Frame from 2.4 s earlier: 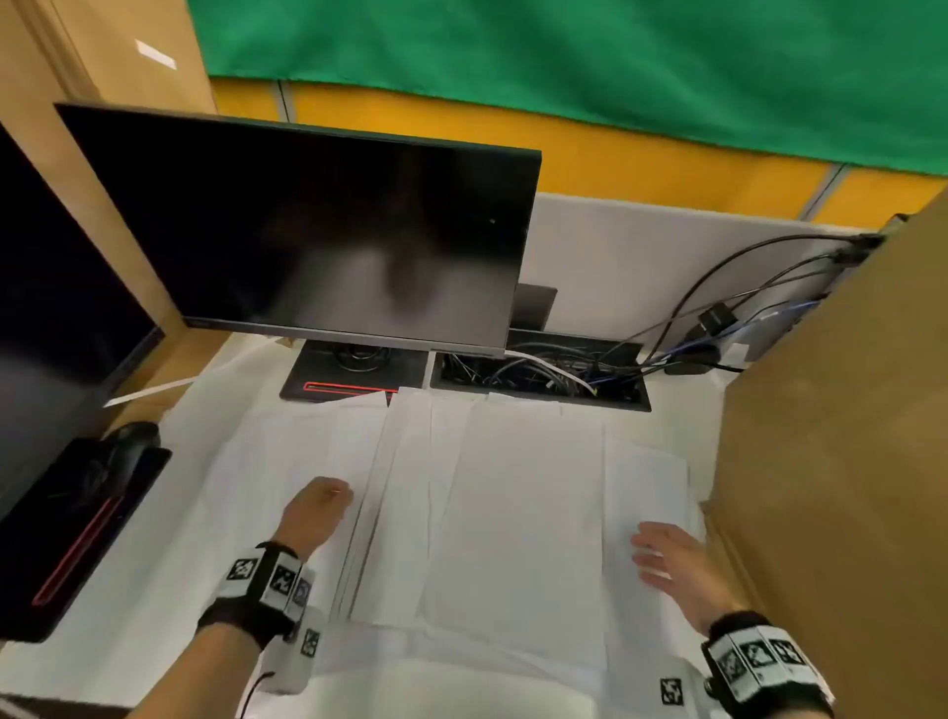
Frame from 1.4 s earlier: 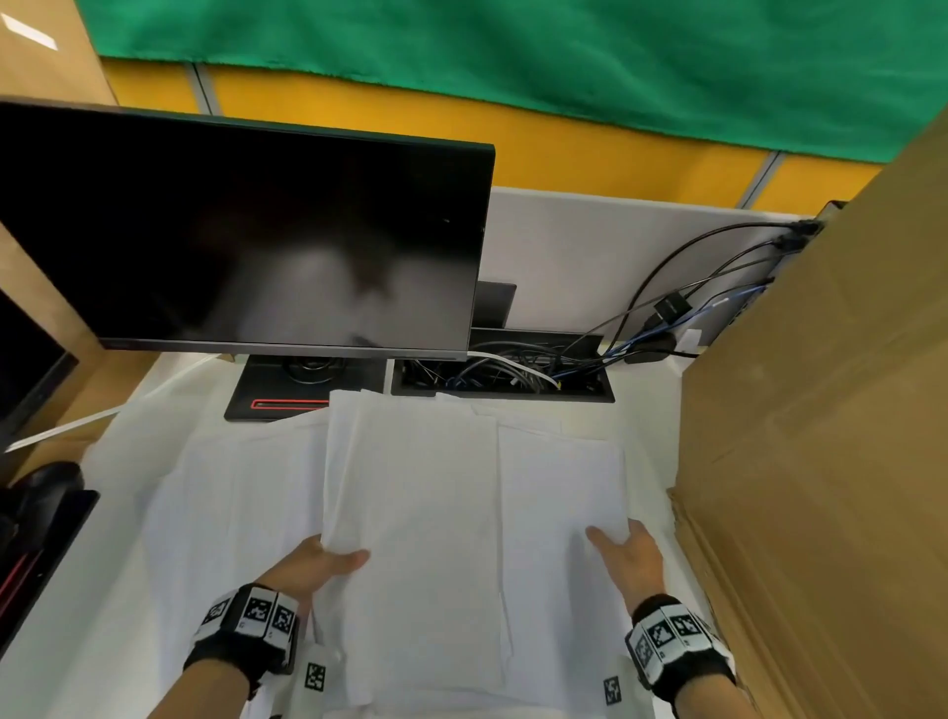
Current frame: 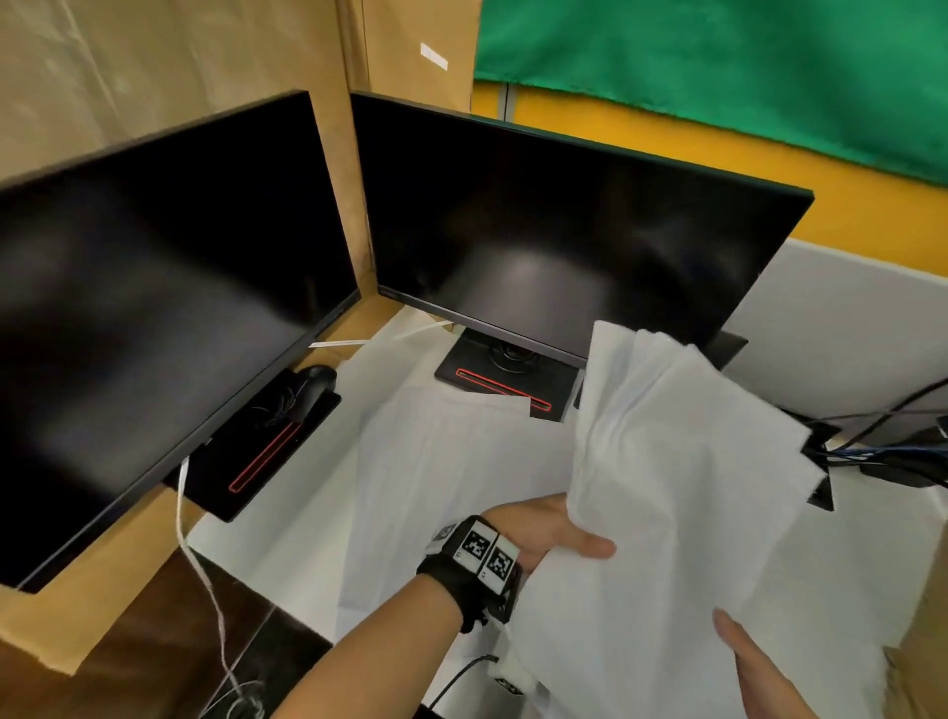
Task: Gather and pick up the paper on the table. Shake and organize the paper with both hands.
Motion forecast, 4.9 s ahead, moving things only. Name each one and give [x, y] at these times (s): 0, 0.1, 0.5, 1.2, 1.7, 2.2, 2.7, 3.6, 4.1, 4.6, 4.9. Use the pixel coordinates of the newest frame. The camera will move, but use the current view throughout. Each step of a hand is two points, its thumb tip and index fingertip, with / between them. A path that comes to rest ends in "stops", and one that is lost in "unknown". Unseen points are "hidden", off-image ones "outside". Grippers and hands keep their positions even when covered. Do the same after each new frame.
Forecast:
stack of white paper sheets: [667, 526] [688, 525] [677, 561] [608, 554] [614, 560] [664, 479] [672, 489] [652, 498] [655, 501] [664, 507] [637, 493]
left hand: [603, 558]/[630, 533] [604, 547]/[629, 522] [480, 517]/[397, 467] [505, 551]/[509, 544] [540, 485]/[550, 503] [579, 512]/[569, 455] [593, 499]/[569, 436] [594, 432]/[565, 401] [556, 355]/[557, 347] [652, 413]/[608, 305] [588, 409]/[551, 437]
right hand: [707, 599]/[678, 570] [705, 601]/[694, 583] [714, 639]/[727, 600] [680, 609]/[661, 583] [691, 609]/[718, 531] [721, 565]/[736, 523] [741, 539]/[747, 513] [747, 493]/[744, 477] [827, 452]/[800, 461] [735, 457]/[724, 426] [747, 443]/[809, 381]

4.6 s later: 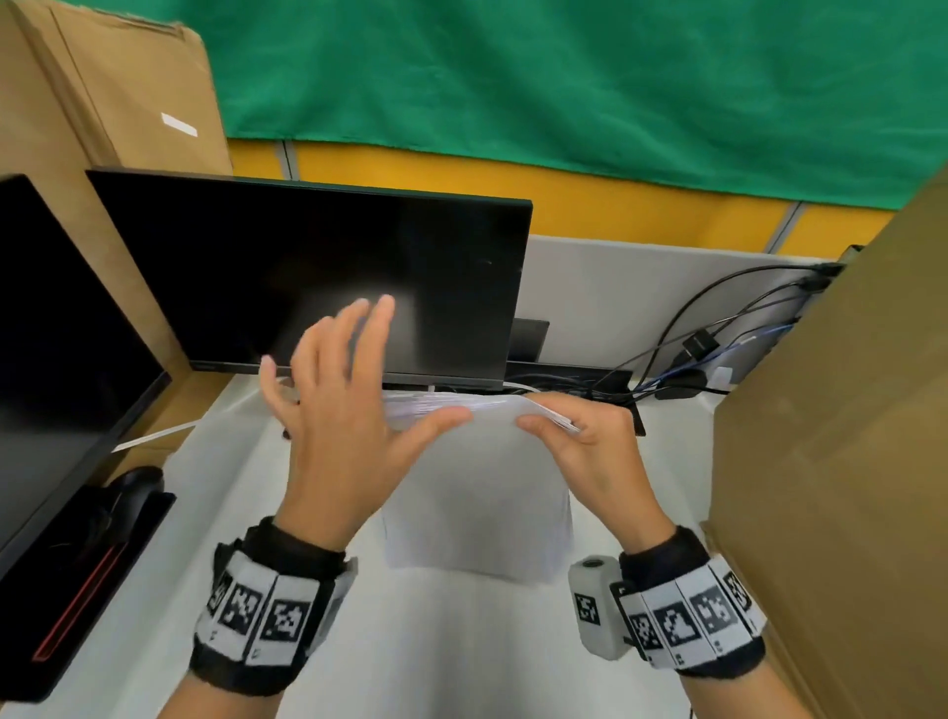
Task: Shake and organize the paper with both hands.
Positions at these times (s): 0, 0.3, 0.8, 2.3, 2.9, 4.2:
stack of white paper sheets: [477, 477] [455, 475] [471, 420] [465, 497] [489, 502] [479, 435]
left hand: [447, 403]/[387, 323] [397, 417]/[372, 453] [334, 447]/[337, 430] [332, 457]/[337, 458] [486, 511]/[466, 425] [427, 459]/[423, 452]
right hand: [523, 417]/[507, 396] [530, 403]/[555, 343] [605, 442]/[598, 424] [602, 448]/[594, 460] [622, 432]/[598, 472] [539, 461]/[534, 444]

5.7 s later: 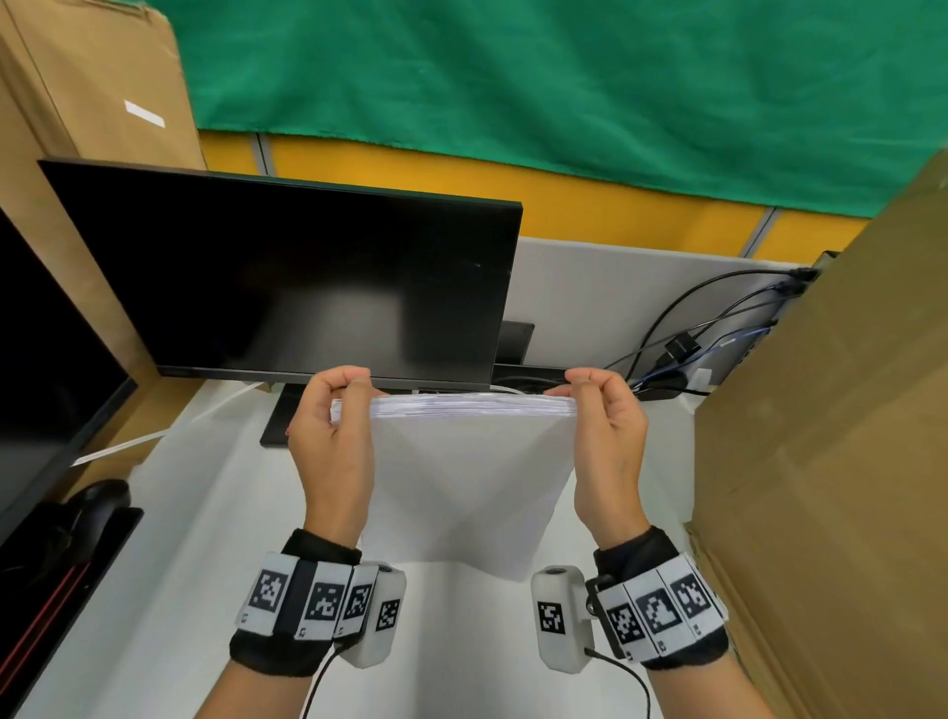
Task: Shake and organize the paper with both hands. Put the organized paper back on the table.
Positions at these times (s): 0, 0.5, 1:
stack of white paper sheets: [468, 474] [462, 474] [462, 401]
left hand: [360, 374]/[374, 371] [399, 460]/[386, 442] [369, 408]/[368, 380]
right hand: [578, 376]/[564, 376] [580, 356]/[560, 376] [544, 426]/[541, 396]

